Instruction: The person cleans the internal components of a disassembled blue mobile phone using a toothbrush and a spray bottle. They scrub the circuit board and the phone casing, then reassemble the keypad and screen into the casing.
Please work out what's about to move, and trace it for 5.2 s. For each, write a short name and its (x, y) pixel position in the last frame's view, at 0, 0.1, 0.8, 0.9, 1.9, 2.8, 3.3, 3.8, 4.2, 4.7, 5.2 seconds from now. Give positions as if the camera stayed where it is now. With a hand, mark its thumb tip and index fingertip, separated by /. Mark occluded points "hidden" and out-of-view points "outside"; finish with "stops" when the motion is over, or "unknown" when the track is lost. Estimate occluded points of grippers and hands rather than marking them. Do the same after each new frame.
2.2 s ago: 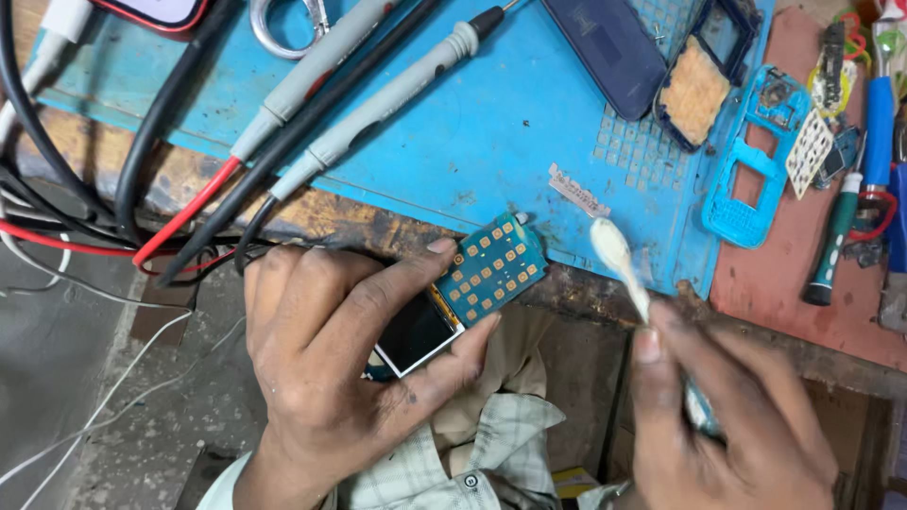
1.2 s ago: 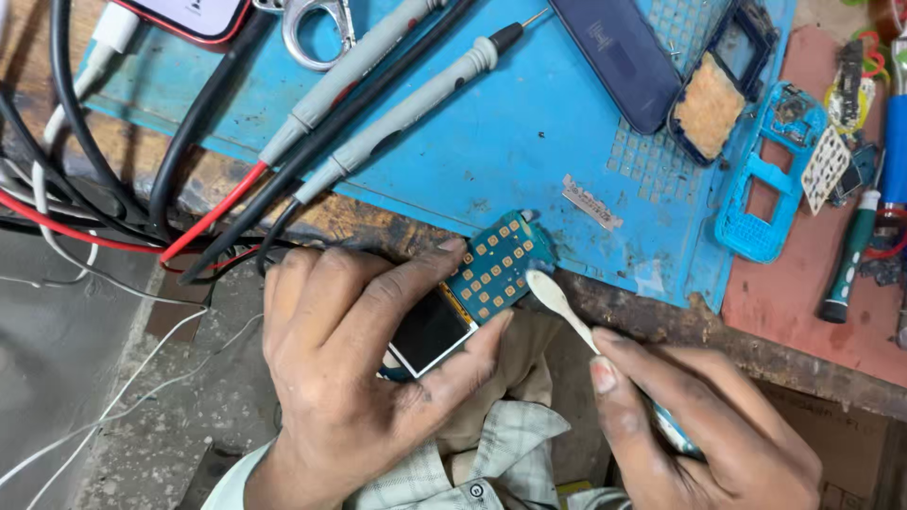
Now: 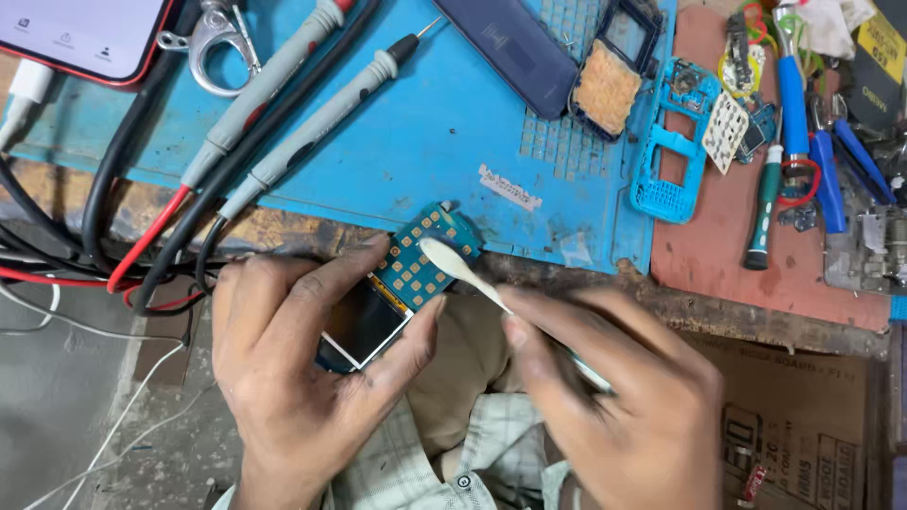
phone circuit board with screen: (397, 290) (399, 290) (407, 164) (409, 156) (442, 47) stops
white toothbrush: (516, 315) (597, 363) (739, 177) (730, 181) (782, 333) (784, 175) (631, 288) (508, 313) (510, 304) (523, 293) (524, 274)
blue phone casing: (675, 142) (675, 142) (675, 142) (675, 142) (579, 228) (444, 328) (434, 334) (434, 334) (436, 335) (443, 327) (432, 323)
white keypad dome sheet: (724, 132) (724, 132) (724, 132) (724, 132) (619, 159) (650, 184) (625, 195) stops
left hand: (431, 308)/(370, 245) (432, 306)/(374, 246) (433, 219)/(374, 117) (427, 213)/(375, 101) (512, 351)/(449, 189) (363, 335)/(422, 288) (364, 325)/(418, 304) (361, 322)/(416, 310) (366, 323)/(409, 314) (375, 319)/(409, 312) (362, 315)/(395, 309)
right hand: (528, 336)/(530, 289) (579, 350)/(585, 309) (616, 202)/(755, 189) (618, 201)/(756, 184) (576, 343)/(742, 305) (665, 204)/(705, 185) (623, 272)/(645, 232) (505, 327)/(532, 296) (490, 292)/(509, 259) (521, 303)/(543, 277) (530, 290)/(560, 275)

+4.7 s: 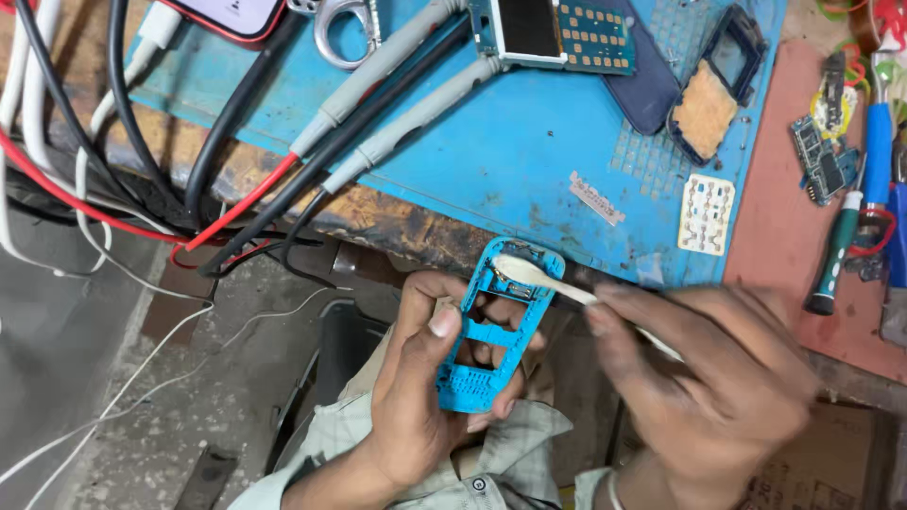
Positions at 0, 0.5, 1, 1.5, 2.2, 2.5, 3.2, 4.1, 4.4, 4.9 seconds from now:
white toothbrush: (595, 302) (599, 283) (543, 272) (593, 283) (534, 265) (622, 286) (589, 300) (569, 386) (545, 287) (621, 295)
blue phone casing: (499, 324) (494, 318) (494, 317) (465, 318) (484, 319) (488, 318) (490, 316) (489, 316) (484, 315) (490, 321)
left hand: (443, 306)/(470, 305) (435, 301)/(460, 299) (433, 302)/(456, 306) (415, 306)/(443, 291) (428, 307)/(449, 309) (428, 306)/(450, 308) (425, 303)/(447, 305) (426, 305)/(459, 297) (420, 305)/(459, 301) (428, 306)/(457, 307)
right hand: (590, 311)/(621, 289) (602, 300)/(636, 290) (557, 302)/(587, 282) (601, 308)/(630, 287) (566, 297)/(592, 280) (605, 265)/(639, 249) (584, 311)/(618, 288) (560, 377)/(583, 353) (545, 304)/(578, 288) (614, 279)/(644, 255)

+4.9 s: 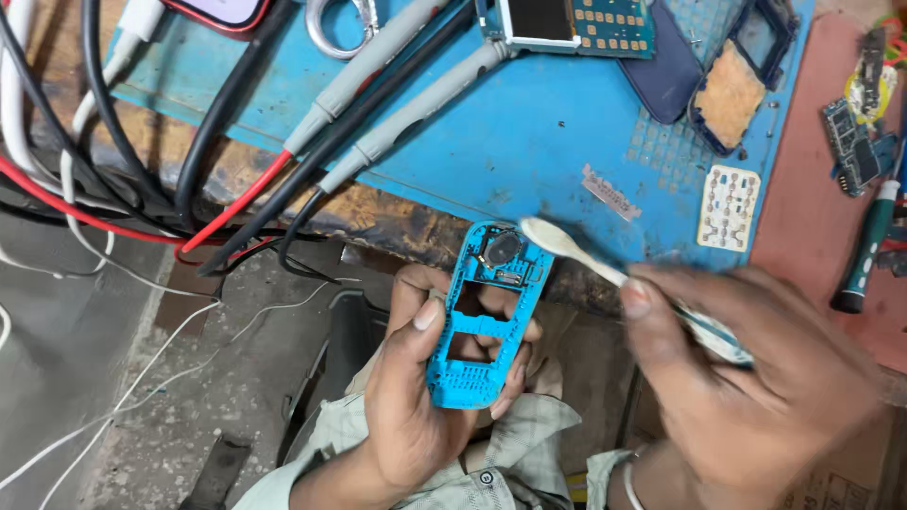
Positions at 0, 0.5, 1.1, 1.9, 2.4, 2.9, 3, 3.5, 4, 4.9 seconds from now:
white toothbrush: (632, 286) (669, 278) (611, 289) (617, 299) (613, 335) (605, 370) (614, 379) (610, 422) (633, 346) (646, 335)
blue phone casing: (490, 315) (485, 310) (489, 308) (485, 320) (483, 317) (483, 313) (480, 312) (486, 309) (484, 307) (480, 296)
left hand: (425, 299)/(456, 298) (419, 297)/(450, 292) (418, 302)/(449, 291) (421, 310)/(455, 301) (416, 308)/(450, 299) (419, 312)/(447, 289) (415, 309)/(446, 286) stops
right hand: (624, 270)/(657, 244) (670, 273)/(702, 260) (625, 302)/(659, 277) (607, 279)/(639, 263) (616, 342)/(635, 321) (612, 373)/(628, 344) (623, 392)/(643, 366) (621, 438)/(620, 415) (640, 376)/(647, 368) (649, 356)/(663, 346)

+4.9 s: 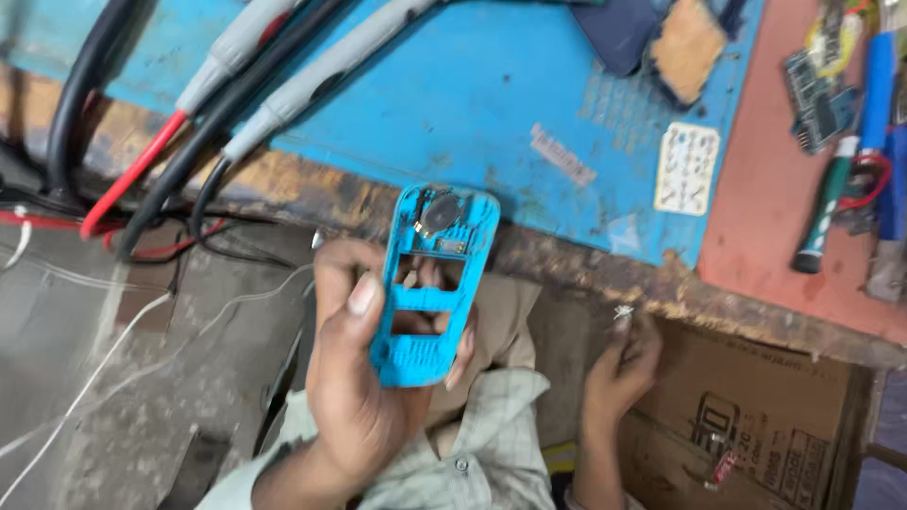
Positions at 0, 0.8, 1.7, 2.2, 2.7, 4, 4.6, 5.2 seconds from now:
white toothbrush: (624, 317) (541, 322) (500, 311) (553, 253) (521, 288) (612, 327) (583, 279) (461, 285)
blue phone casing: (432, 286) (438, 287) (440, 286) (445, 284) (451, 284) (450, 327) (445, 320) (446, 328)
left hand: (362, 285)/(391, 276) (361, 280)/(390, 278) (363, 277)/(391, 273) (372, 278)/(388, 278) (375, 276)/(393, 279) (392, 276)/(475, 286) (384, 277)/(469, 279) (381, 283)/(471, 283)
right hand: (627, 338)/(640, 327) (555, 315)/(600, 300) (539, 284)/(594, 258) (539, 262)/(588, 244) (548, 286)/(598, 266) (620, 333)/(660, 308) (591, 294)/(626, 254) (500, 283)/(549, 246)

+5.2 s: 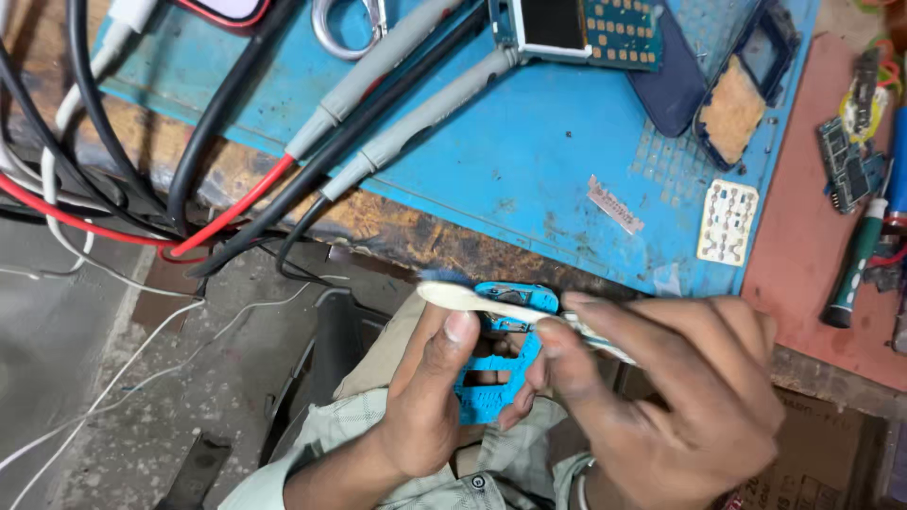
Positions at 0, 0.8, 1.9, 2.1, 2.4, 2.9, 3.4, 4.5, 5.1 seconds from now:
white toothbrush: (534, 317) (832, 248) (841, 245) stops
half razor blade: (615, 205) (615, 205) (599, 227) (602, 238) (602, 238) (602, 238) (602, 248) (514, 277) (512, 283)
left hand: (452, 309)/(522, 312) (446, 304)/(511, 303) (461, 308)/(495, 331) (463, 307)/(495, 332) (467, 305)/(494, 331) (464, 313)/(499, 322) (458, 308)/(498, 315) (469, 302)/(494, 331) (466, 300)/(499, 324)
right hand: (555, 315)/(605, 286) (786, 284)/(821, 266) (618, 247)/(646, 207) (618, 257)/(650, 179) (609, 267)/(626, 186) (638, 269)/(583, 207) (639, 264)/(594, 220) (533, 283)/(531, 245) (527, 290)/(530, 250)

